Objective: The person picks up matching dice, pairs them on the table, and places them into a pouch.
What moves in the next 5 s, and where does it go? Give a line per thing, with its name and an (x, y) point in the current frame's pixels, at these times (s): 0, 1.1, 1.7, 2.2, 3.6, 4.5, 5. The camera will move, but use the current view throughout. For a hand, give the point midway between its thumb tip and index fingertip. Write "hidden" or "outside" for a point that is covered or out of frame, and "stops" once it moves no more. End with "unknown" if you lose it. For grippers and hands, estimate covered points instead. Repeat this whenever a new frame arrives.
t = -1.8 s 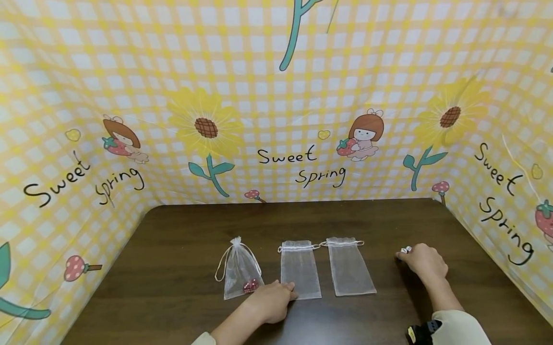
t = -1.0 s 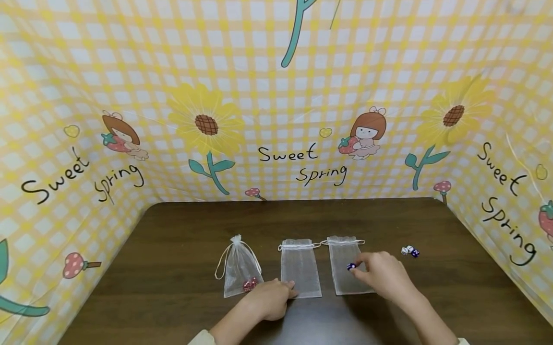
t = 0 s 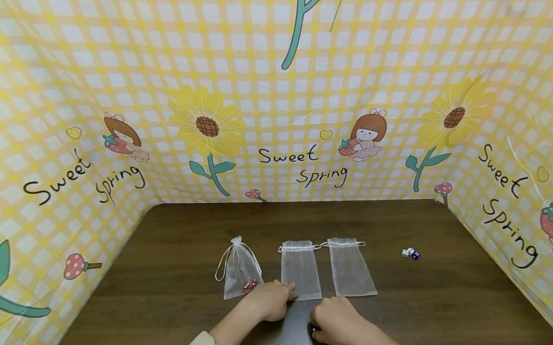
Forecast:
blue die: (416, 255) hidden (416, 255) (397, 251) (323, 328) stops
right hand: (308, 329) (398, 251) (405, 256) (386, 252) (318, 330) (324, 324) (329, 296)

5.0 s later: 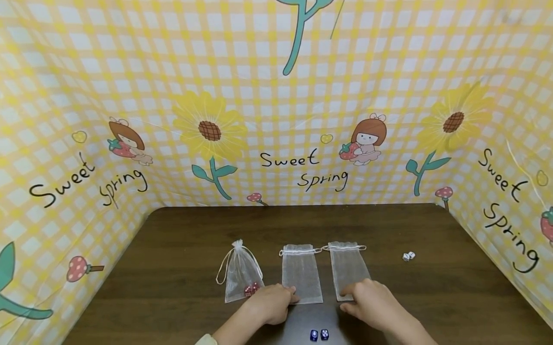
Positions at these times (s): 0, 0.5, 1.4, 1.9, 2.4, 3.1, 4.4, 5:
sheer white drawstring pouch: (302, 273) (302, 273) (297, 273) (293, 273) (309, 276) (324, 255) (309, 283) (306, 283)
left hand: (284, 300) (280, 301) (279, 292) (275, 284) (292, 290) (300, 292) (286, 277) (282, 272)
right hand: (330, 299) (326, 277) (328, 279) (325, 277) (317, 270) (332, 252) (322, 281) (312, 328)

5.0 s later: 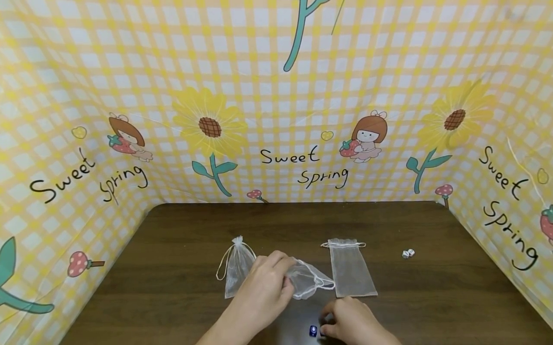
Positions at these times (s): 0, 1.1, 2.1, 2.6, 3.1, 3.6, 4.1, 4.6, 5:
blue die: (313, 331) (313, 331) (313, 331) (313, 331) (313, 331) (312, 329) (330, 288) (316, 278) (304, 283)
blue die: (323, 331) (334, 291) (309, 292) (300, 291) (291, 289) (292, 289) (290, 293) hidden hidden
left hand: (282, 268) (280, 269) (289, 280) (286, 276) (275, 265) (276, 266) (276, 268) (282, 272) (283, 276)
right hand: (311, 324) (321, 291) (301, 291) (308, 281) (305, 323) (305, 332) (317, 288) (305, 277) (294, 281)

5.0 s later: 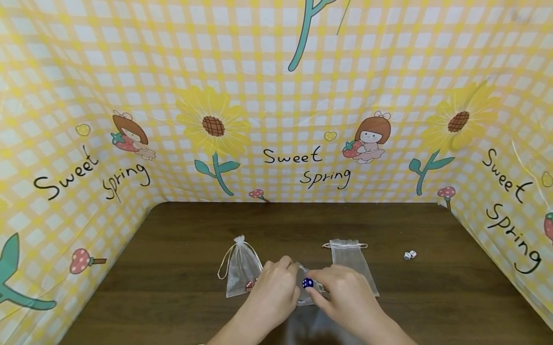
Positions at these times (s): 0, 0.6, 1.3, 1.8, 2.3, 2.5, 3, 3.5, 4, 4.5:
blue die: (308, 283) (306, 285) hidden hidden (318, 290) (321, 295) (323, 301) (324, 310) (318, 304) (314, 297)
left hand: (285, 276) (287, 276) (286, 272) (286, 272) (296, 276) (290, 271) (284, 272) (279, 277) (274, 273) (271, 273)
right hand: (297, 281) (295, 285) (309, 277) (313, 290) (327, 278) (330, 275) (336, 271) (341, 268) stops

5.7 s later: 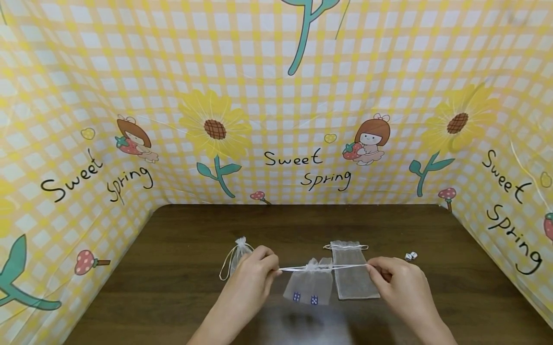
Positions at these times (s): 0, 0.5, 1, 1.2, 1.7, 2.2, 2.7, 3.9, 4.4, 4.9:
blue die: (314, 300) (320, 297) (324, 293) (325, 294) (326, 294) (323, 291) (311, 296) (305, 285) stops
blue die: (296, 297) (302, 299) (306, 296) (306, 296) (308, 294) (305, 293) (293, 296) (290, 285) stops
sheer white drawstring pouch: (309, 283) (314, 282) (317, 280) (317, 279) (319, 278) (315, 278) (304, 280) (298, 265) stops
left hand: (271, 272) (264, 269) (259, 268) (258, 267) (255, 267) (250, 267) (243, 266) (256, 256) (262, 259) (263, 262)
right hand: (356, 266) (362, 264) (366, 263) (367, 263) (369, 263) (365, 262) (350, 263) (325, 256) (316, 259) (312, 262)

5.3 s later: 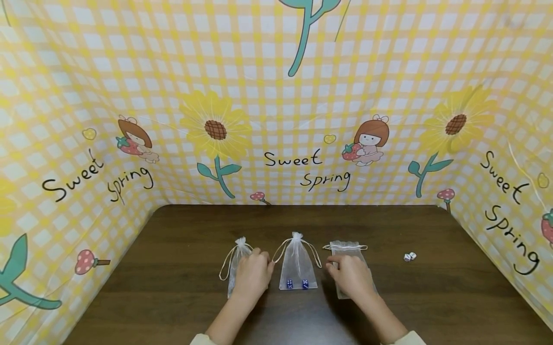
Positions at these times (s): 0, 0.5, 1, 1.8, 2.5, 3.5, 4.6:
white die: (407, 258) (407, 258) (407, 258) (407, 258) (407, 258) (402, 260) (359, 333)
left hand: (262, 262) (276, 260) (317, 282) (331, 298) (330, 301) stops
right hand: (317, 260) (340, 265) (370, 272) (381, 270) (401, 257) (389, 258) (350, 335)

